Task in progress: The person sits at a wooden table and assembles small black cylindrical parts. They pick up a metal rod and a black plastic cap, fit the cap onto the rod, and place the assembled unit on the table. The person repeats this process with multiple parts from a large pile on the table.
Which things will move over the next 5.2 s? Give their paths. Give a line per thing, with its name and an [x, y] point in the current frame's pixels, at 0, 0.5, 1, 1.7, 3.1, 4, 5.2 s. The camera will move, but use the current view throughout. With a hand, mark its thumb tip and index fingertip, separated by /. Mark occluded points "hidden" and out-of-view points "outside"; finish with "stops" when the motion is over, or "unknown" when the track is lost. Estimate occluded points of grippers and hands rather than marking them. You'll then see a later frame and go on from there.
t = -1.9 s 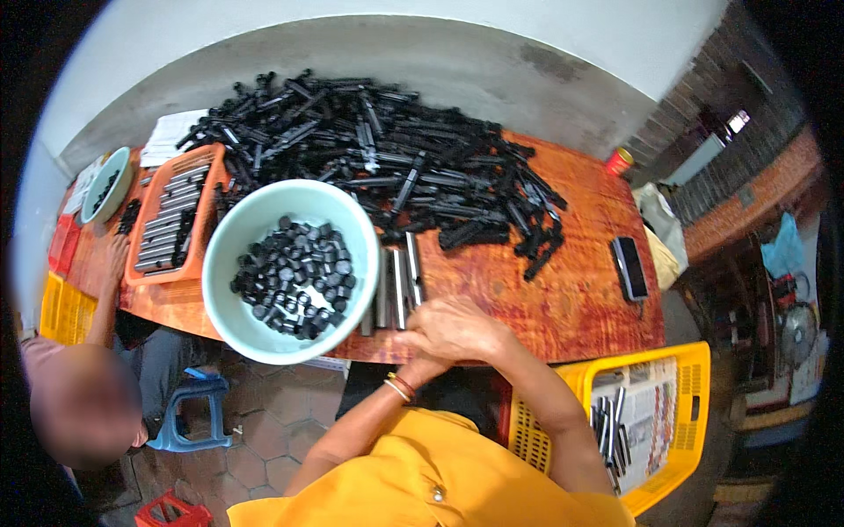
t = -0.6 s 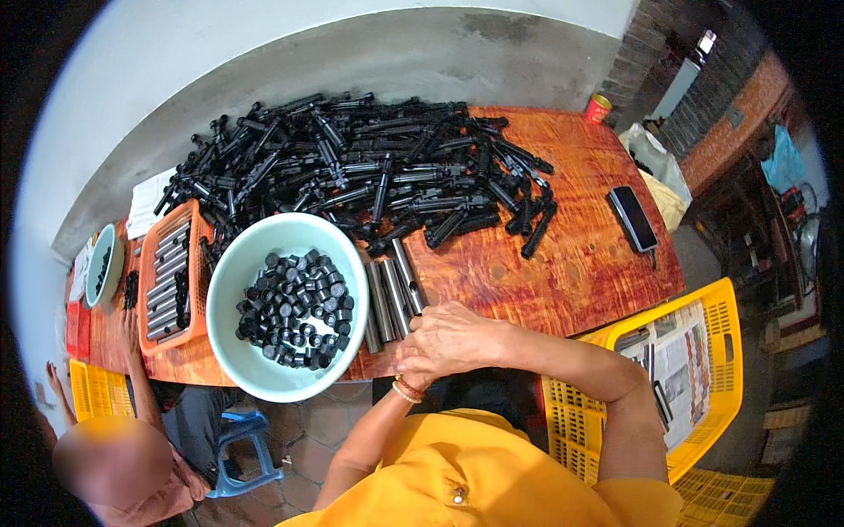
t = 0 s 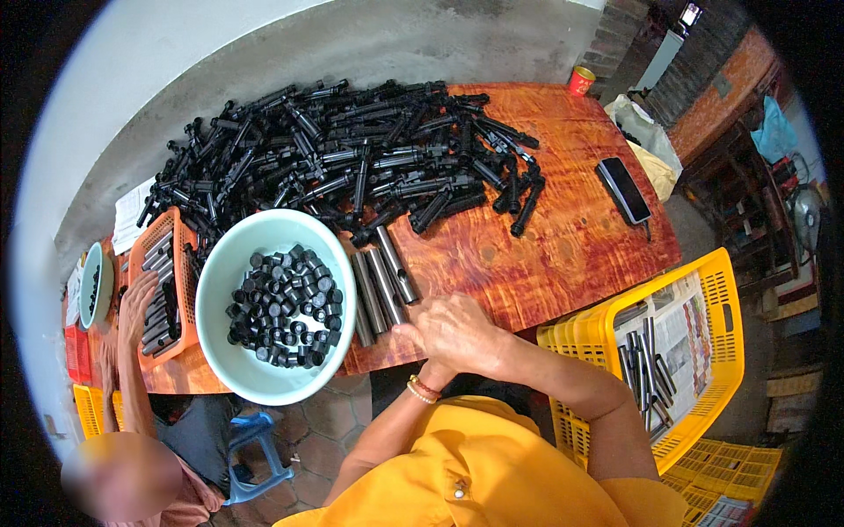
steel tube with side hole and black cap: hidden [463, 302] [383, 283] [165, 289] hidden hidden hidden
steel tube with side hole: [396, 263] [396, 263] [396, 263] [396, 263] [396, 263] [401, 253] [428, 348]
left hand: [486, 333]/[479, 308] [478, 315]/[464, 307] [394, 316]/[395, 305] [165, 276]/[168, 289] [149, 272]/[144, 259] [432, 396]/[441, 369] [415, 341]/[438, 333]
right hand: [400, 330]/[425, 324] [482, 253]/[464, 237] [549, 274]/[540, 262] [533, 282]/[530, 263] [526, 284]/[525, 277] [419, 275]/[419, 247] [558, 251]/[556, 244]

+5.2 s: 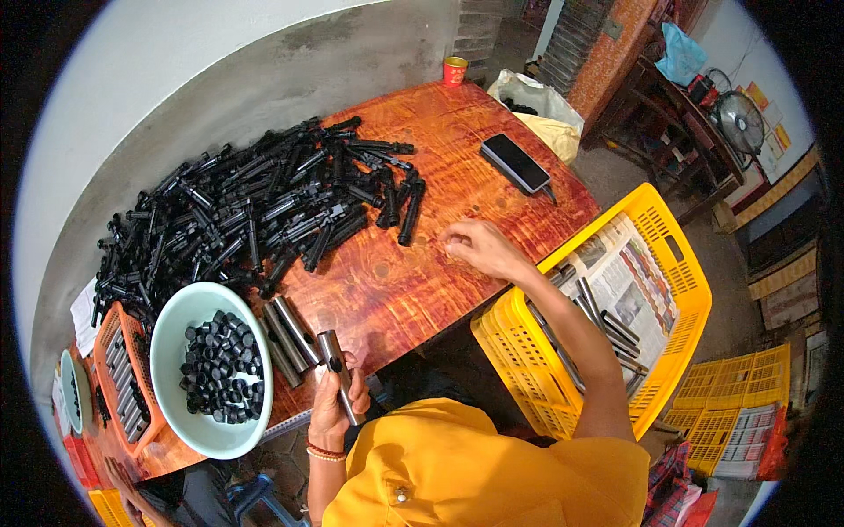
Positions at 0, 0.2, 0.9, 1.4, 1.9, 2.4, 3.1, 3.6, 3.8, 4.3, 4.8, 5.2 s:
steel tube with side hole: [340, 375] [332, 384] [336, 378] [331, 376] [307, 333] [291, 320] [296, 306] [302, 305] stops
black plastic insert rod: [411, 213] [411, 213] [417, 218] [391, 279] [397, 291] [394, 297] [371, 330] [386, 334] [378, 334] [376, 329] stops
left hand: [327, 372]/[351, 359] [321, 380]/[342, 366] [328, 370]/[350, 359] [326, 367]/[346, 354] [290, 323]/[314, 305] [276, 306]/[297, 303] [283, 286]/[305, 287] [292, 286]/[313, 289] [292, 290]/[313, 288] [300, 285]/[319, 288] [303, 286]/[321, 294] [305, 283]/[325, 297]
right hand: [447, 247]/[446, 240] [418, 209]/[428, 193] [415, 216]/[407, 211] [388, 271]/[365, 266] [379, 282]/[370, 281] [380, 284]/[370, 293] [366, 326]/[369, 339] [366, 335]/[365, 335] [369, 344]/[369, 340] [366, 325]/[377, 337] [370, 324]/[374, 339] [374, 319]/[385, 337]

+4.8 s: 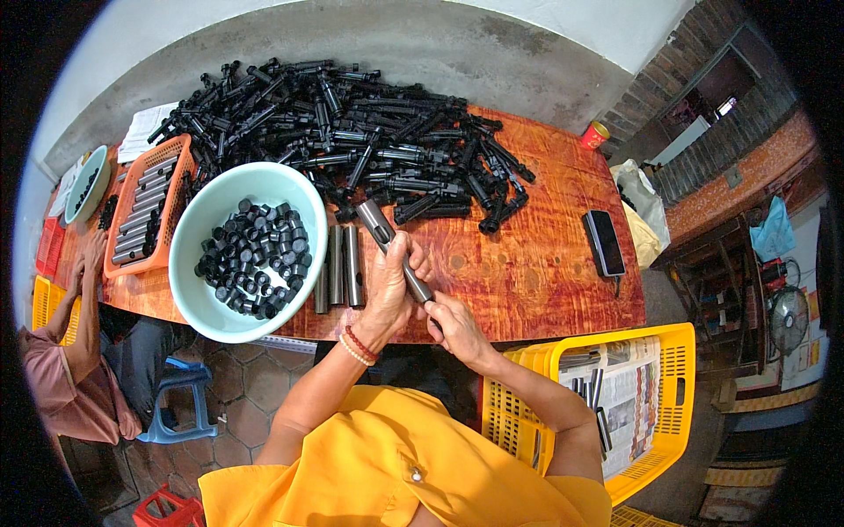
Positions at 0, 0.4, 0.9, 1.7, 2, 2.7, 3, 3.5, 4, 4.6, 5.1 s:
steel tube with side hole: [394, 252] [394, 251] [393, 258] [358, 250] [359, 254] [365, 241] [363, 239] [346, 232] [402, 251] [379, 261] [385, 265]
black plastic insert rod: [434, 310] [432, 306] [436, 307] [423, 298] [422, 299] [434, 284] [436, 287] [416, 271] [422, 287] [429, 307] [433, 312]
left hand: [400, 233]/[407, 249] [402, 231]/[408, 254] [408, 241]/[405, 258] [364, 220]/[360, 248] [367, 225]/[360, 251] [374, 209]/[366, 241] [368, 207]/[359, 240] [363, 203]/[354, 236] [424, 231]/[411, 264] [390, 234]/[379, 266] [400, 243]/[389, 274]
right hand: [431, 300]/[422, 316] [433, 299]/[430, 320] [428, 304]/[435, 311] [424, 312]/[446, 311] [425, 311]/[445, 308] [484, 326]/[494, 233] [514, 322]/[516, 228] [516, 329]/[521, 222] [439, 290]/[452, 214] [424, 324]/[444, 309] [425, 324]/[446, 320]

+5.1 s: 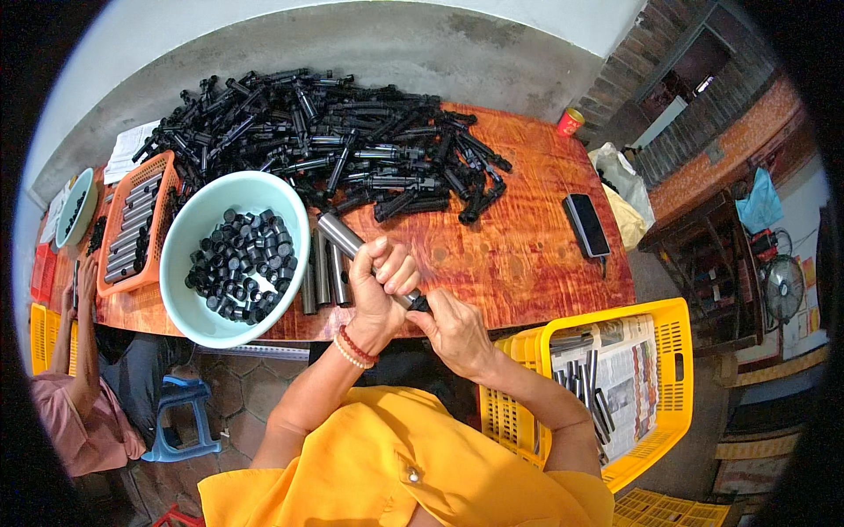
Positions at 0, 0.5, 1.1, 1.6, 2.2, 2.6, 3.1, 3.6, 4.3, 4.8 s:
steel tube with side hole: [367, 258] [366, 267] [367, 255] [388, 259] [359, 275] [391, 297] [404, 294] [407, 294] [390, 296] [381, 300]
black plastic insert rod: [417, 302] [414, 305] [415, 287] [409, 288] [403, 289] [400, 290] [415, 285] [419, 285] [398, 291] hidden
left hand: [379, 236]/[371, 267] [377, 242]/[372, 270] [374, 229]/[368, 259] [404, 233]/[409, 240] [386, 268]/[376, 285] [410, 291]/[391, 296] [413, 295]/[397, 293] [413, 295]/[403, 288] [407, 288]/[390, 297] [403, 294]/[392, 282]
right hand: [410, 314]/[431, 308] [409, 318]/[429, 310] [416, 297]/[435, 282] [403, 276]/[424, 213] [459, 257]/[461, 256] [393, 226]/[393, 217] [297, 254]/[286, 253] [303, 268]/[295, 266] [338, 237]/[329, 233] [379, 298]/[387, 279]

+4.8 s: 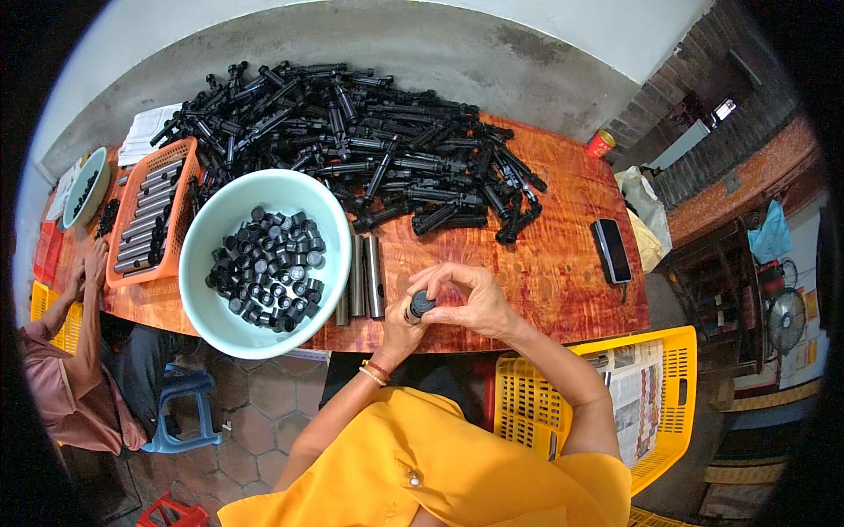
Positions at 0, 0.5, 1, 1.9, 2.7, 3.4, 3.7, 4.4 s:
steel tube with side hole: [414, 314] [417, 315] [415, 314] [415, 311] [436, 305] [430, 301] [427, 304] hidden
black plastic cap: [422, 303] [423, 307] [421, 307] [425, 306] [453, 301] [439, 296] [437, 293] hidden
left hand: [438, 309]/[426, 296] [439, 311]/[427, 298] [442, 310]/[430, 295] [440, 312]/[437, 302] [455, 304]/[448, 296] [450, 302]/[444, 299] [451, 304]/[446, 299] [434, 309]/[431, 286]
right hand: [426, 319]/[435, 301] [428, 322]/[429, 294] [427, 322]/[412, 294] [432, 320]/[413, 293] [451, 314]/[456, 291] [437, 308]/[453, 277] [429, 303]/[428, 275] [407, 315]/[401, 291]

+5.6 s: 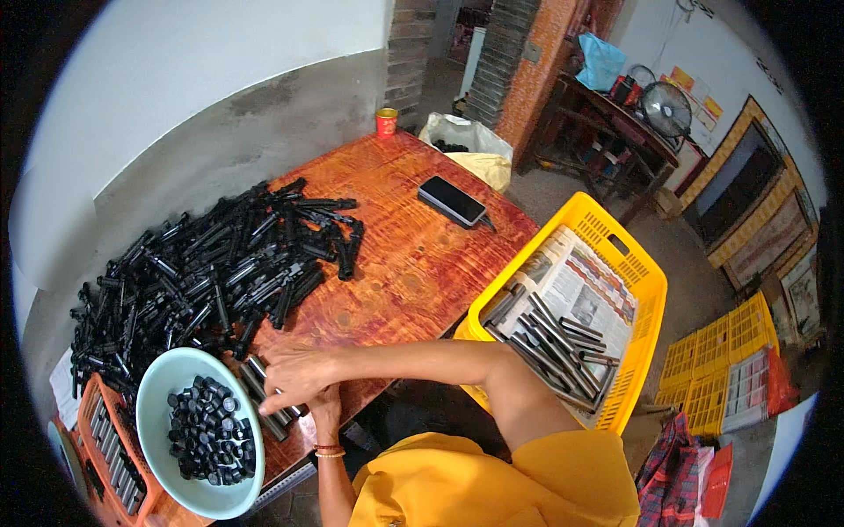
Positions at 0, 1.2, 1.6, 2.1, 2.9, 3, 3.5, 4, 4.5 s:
steel tube with side hole: hidden [293, 390] [123, 476] [113, 452] hidden hidden hidden hidden hidden
black plastic cap: hidden [283, 371] [145, 485] hidden hidden hidden hidden hidden hidden
left hand: [330, 374]/[310, 362] [316, 397]/[291, 382] [117, 467]/[114, 466] [107, 444]/[104, 451] outside outside [337, 422]/[333, 419] [349, 424]/[340, 417] [338, 415]/[329, 411]
right hand: [271, 408]/[287, 392] [345, 282]/[358, 303] [488, 257]/[492, 250] [486, 267]/[493, 274] [469, 280]/[471, 285] [470, 281]/[472, 286] [468, 281]/[469, 283] [474, 281]/[473, 288] [476, 281]/[478, 289]

